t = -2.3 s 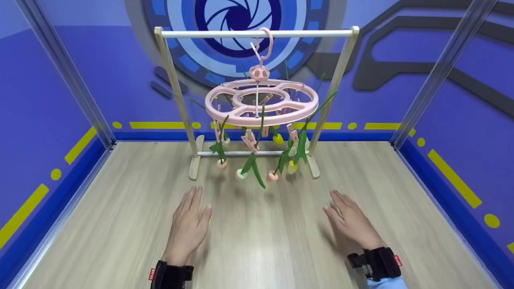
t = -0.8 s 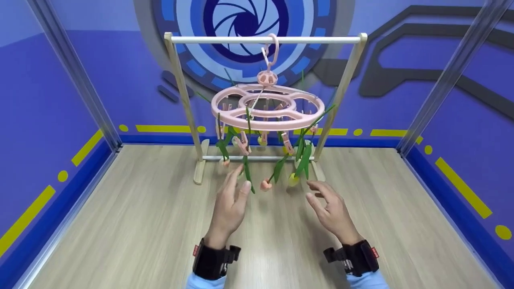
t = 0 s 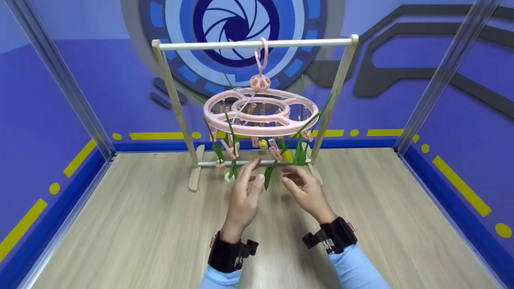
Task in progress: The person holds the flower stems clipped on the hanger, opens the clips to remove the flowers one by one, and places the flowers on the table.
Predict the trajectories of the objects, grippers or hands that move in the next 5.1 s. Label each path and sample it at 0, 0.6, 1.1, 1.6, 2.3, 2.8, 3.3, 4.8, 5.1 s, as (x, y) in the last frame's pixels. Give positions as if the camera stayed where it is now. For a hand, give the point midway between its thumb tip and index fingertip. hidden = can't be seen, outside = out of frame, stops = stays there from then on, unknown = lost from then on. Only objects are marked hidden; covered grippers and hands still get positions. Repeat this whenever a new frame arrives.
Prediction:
left hand: (264, 170) (267, 162) (270, 159) (270, 165) (264, 160) stops
right hand: (285, 177) (272, 166) (273, 170) (274, 173) (276, 180) stops

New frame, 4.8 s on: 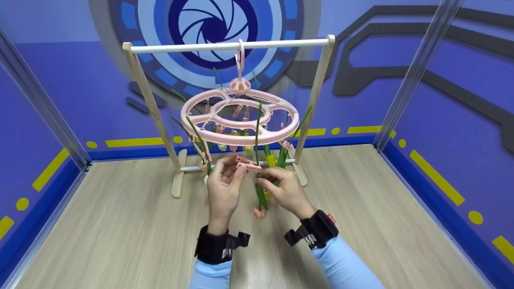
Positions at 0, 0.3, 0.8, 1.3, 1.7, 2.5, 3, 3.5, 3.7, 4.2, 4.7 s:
pink tulip: (259, 175) (258, 175) (259, 175) (259, 175) (259, 175) (262, 175) (263, 176) (271, 179) (279, 181) (305, 187) (321, 189)
left hand: (245, 164) (246, 165) (246, 166) (247, 167) (246, 168) (245, 168) (244, 167) (240, 163) (237, 162) (237, 163) (239, 177)
right hand: (259, 181) (259, 181) (259, 181) (260, 182) (261, 182) (263, 183) (264, 185) (273, 190) (281, 191) (303, 195) (319, 196)

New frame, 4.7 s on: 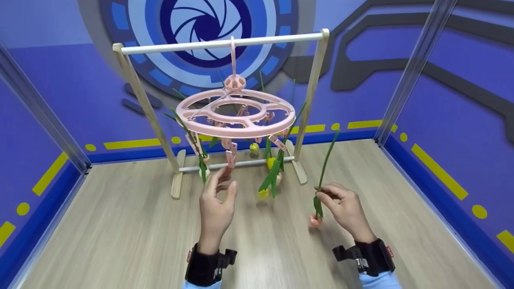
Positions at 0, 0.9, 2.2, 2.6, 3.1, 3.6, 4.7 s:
pink tulip: (320, 187) (331, 189) (339, 201) (338, 204) (337, 209) stops
left hand: (236, 177) (250, 189) (277, 203) (279, 205) (279, 206) (279, 205) (272, 200)
right hand: (318, 194) (333, 195) (343, 203) (343, 206) (342, 210) (341, 212) (334, 206)

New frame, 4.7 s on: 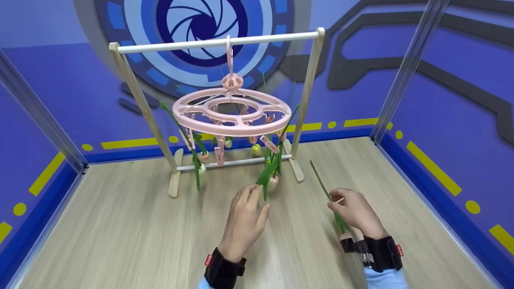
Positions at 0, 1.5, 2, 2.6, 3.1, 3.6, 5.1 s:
yellow tulip: (273, 162) (273, 162) (273, 162) (272, 167) (274, 171) (273, 174) (271, 176)
left hand: (270, 197) (269, 162) (268, 162) (266, 161) (263, 163) (263, 161) (256, 165)
right hand: (330, 202) (278, 177) (270, 182) (272, 183) (275, 185) (278, 185) (274, 183)

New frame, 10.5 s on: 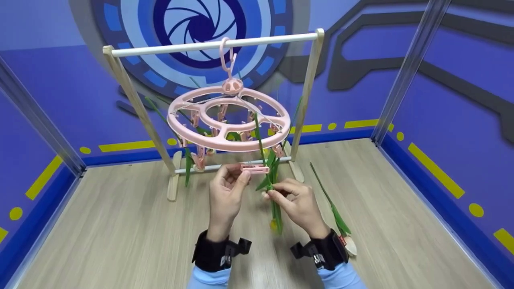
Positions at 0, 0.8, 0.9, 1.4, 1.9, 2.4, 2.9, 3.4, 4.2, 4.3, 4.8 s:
yellow tulip: (267, 181) (271, 180) (271, 181) (272, 181) (276, 180) (284, 181) (298, 178) (314, 175) (324, 183) (324, 185) (321, 192)
left hand: (250, 172) (249, 173) (248, 173) (249, 173) (247, 172) (245, 169) (246, 169) (246, 170) (260, 176) (260, 177) (262, 183)
right hand: (271, 194) (274, 193) (274, 193) (275, 193) (279, 192) (286, 191) (300, 187) (314, 184) (325, 191) (325, 193) (321, 199)

